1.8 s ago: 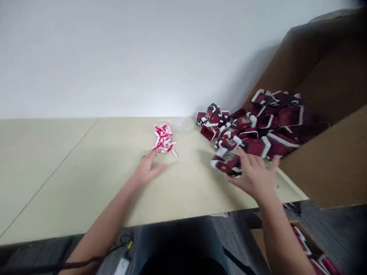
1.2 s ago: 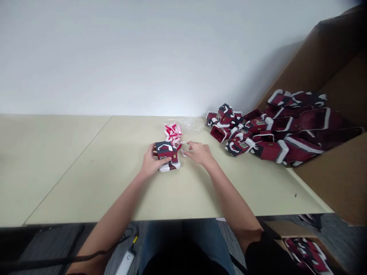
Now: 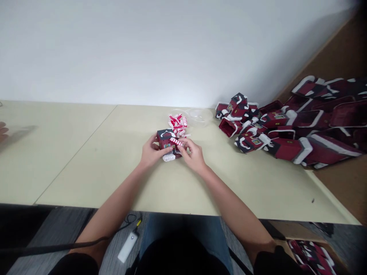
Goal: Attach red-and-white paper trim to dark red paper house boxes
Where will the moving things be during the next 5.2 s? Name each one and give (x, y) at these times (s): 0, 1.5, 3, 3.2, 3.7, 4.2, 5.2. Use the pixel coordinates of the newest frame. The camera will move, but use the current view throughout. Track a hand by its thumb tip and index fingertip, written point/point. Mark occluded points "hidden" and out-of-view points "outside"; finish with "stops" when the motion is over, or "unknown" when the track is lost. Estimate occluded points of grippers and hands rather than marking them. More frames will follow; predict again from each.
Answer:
dark red paper house box: (169, 144) (153, 148) (167, 156) (174, 157) (67, 149) (16, 154) outside
red-and-white striped paper trim: (177, 142) (168, 142) (169, 154) (173, 154) (77, 147) hidden hidden
left hand: (173, 148)/(163, 134) (165, 141)/(160, 136) (168, 156)/(163, 140) (171, 154)/(166, 141) (74, 143)/(50, 142) (35, 140)/outside (178, 147)/(187, 125)
right hand: (179, 146)/(177, 140) (175, 148)/(171, 141) (169, 157)/(174, 142) (173, 154)/(176, 142) (183, 150)/(181, 150) (234, 134)/(227, 136) (237, 141)/(267, 111)

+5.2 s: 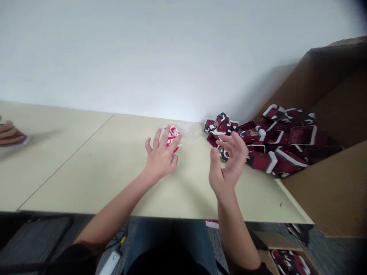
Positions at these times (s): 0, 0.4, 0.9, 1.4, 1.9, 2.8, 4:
dark red paper house box: (232, 149) (231, 149) (211, 152) (161, 160) (155, 152) (161, 153) (159, 153)
red-and-white striped paper trim: hidden hidden hidden hidden (173, 143) hidden (161, 151)
left hand: (171, 154)/(180, 136) (158, 153)/(159, 142) (166, 160)/(165, 147) (158, 150)/(155, 148) (151, 149)/(145, 137) (159, 153)/(157, 142) (160, 152)/(157, 141)
right hand: (216, 149)/(233, 129) (223, 155)/(239, 148) (206, 157)/(220, 147) (168, 156)/(173, 145) (169, 146)/(174, 142) (160, 155)/(159, 155) (162, 153)/(157, 155)

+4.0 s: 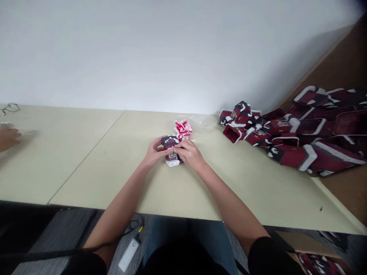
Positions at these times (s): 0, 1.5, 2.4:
red-and-white striped paper trim: (174, 147) (173, 155) (173, 153)
left hand: (173, 149)/(169, 137) (172, 162)/(167, 134) (173, 167)/(164, 118)
right hand: (175, 150)/(170, 152) (176, 156)/(176, 138) (171, 159)/(180, 130)

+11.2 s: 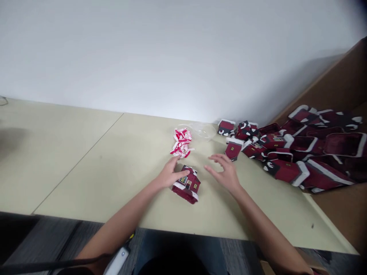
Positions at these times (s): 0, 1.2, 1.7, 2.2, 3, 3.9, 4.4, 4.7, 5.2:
dark red paper house box: (187, 184) (167, 154) (168, 154) (169, 154) (169, 155) (170, 158) (128, 156) (99, 154) (40, 150)
dark red paper house box: (233, 149) (233, 149) (233, 149) (233, 149) (233, 149) (233, 149) (233, 149) (226, 154) (208, 165)
red-and-white striped paper trim: hidden (185, 143) (169, 153) (168, 152) (169, 149) (171, 156) (132, 153) (104, 151) (46, 147)
left hand: (188, 170)/(183, 156) (168, 153)/(157, 142) (173, 159)/(165, 144) (174, 159)/(169, 146) (175, 159)/(170, 148) (176, 156)/(170, 148) unknown
right hand: (207, 166)/(209, 160) (186, 143)/(184, 140) (172, 156)/(167, 156) (171, 155)/(167, 156) (173, 154)/(170, 156) (184, 163)/(178, 144) (240, 180)/(246, 171) (216, 163)/(234, 155) (201, 168)/(217, 154)

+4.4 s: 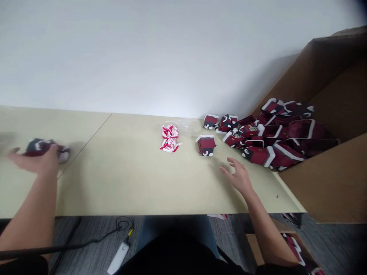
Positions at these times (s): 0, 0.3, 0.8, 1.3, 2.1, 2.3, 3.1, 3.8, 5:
dark red paper house box: (116, 154) (87, 154) (30, 155) stops
dark red paper house box: (206, 145) (206, 146) (190, 156) (151, 148) (154, 149) (154, 149) (158, 151) (158, 153) (27, 160)
red-and-white striped paper trim: (121, 151) (94, 151) (35, 151) (35, 151) (35, 151) (35, 151) hidden hidden hidden
red-and-white striped paper trim: hidden hidden hidden (175, 147) (163, 149) (164, 150) (163, 153) (164, 154) (42, 158)
right hand: (221, 167)/(226, 159) (201, 155)/(216, 146) (186, 160)/(199, 146) (182, 148)/(179, 145) (165, 149)/(163, 147) (163, 152)/(163, 147) (161, 152)/(164, 149) (162, 154)/(164, 152) (230, 177)/(231, 174)

